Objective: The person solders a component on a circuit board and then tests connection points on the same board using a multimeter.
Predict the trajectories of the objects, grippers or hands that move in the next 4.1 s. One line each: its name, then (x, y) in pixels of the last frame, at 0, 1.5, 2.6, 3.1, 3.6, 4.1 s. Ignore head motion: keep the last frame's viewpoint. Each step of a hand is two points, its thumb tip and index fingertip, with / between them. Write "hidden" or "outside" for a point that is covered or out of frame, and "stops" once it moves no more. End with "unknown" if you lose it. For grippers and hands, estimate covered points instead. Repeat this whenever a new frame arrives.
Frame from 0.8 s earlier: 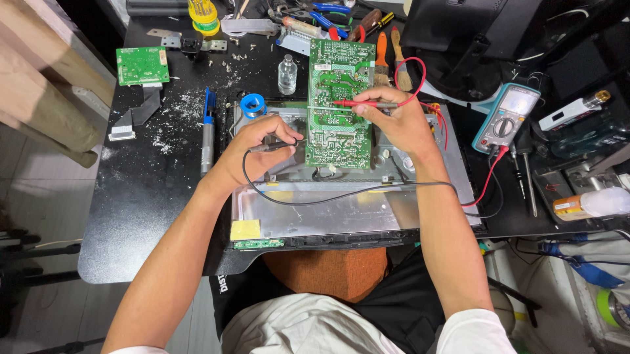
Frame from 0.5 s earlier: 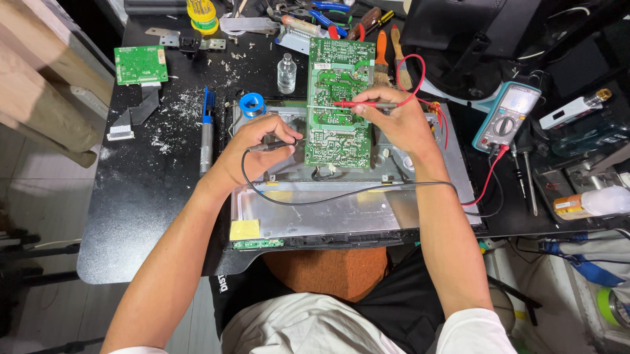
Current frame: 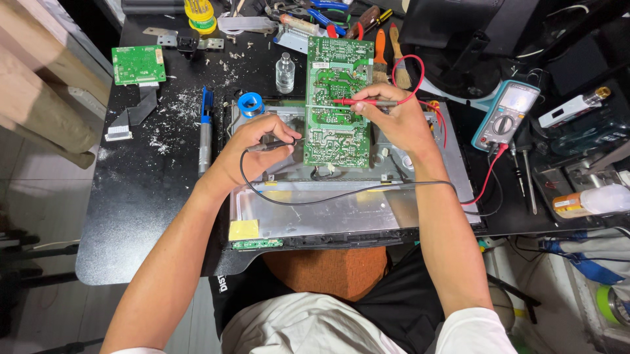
red multimeter probe: (360, 102) (355, 105) (350, 112) stops
right hand: (356, 109)/(355, 100) (351, 115)/(346, 104) (348, 118)/(343, 108) (355, 114)/(351, 111) stops

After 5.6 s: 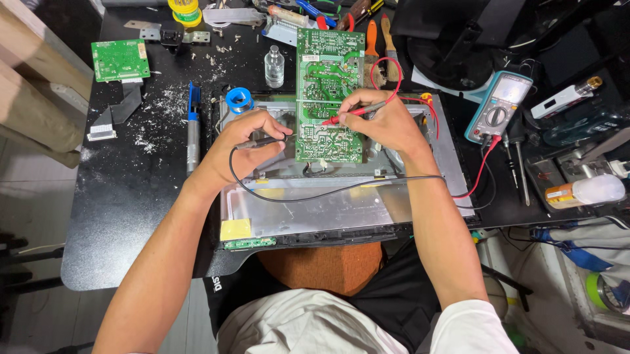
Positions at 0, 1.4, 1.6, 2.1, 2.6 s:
red multimeter probe: (352, 114) (356, 114) (355, 114) (343, 117) (340, 120)
right hand: (342, 122)/(344, 117) (348, 120)/(349, 117) (344, 122)/(347, 118) (335, 127)/(334, 116) (332, 132)/(330, 119)

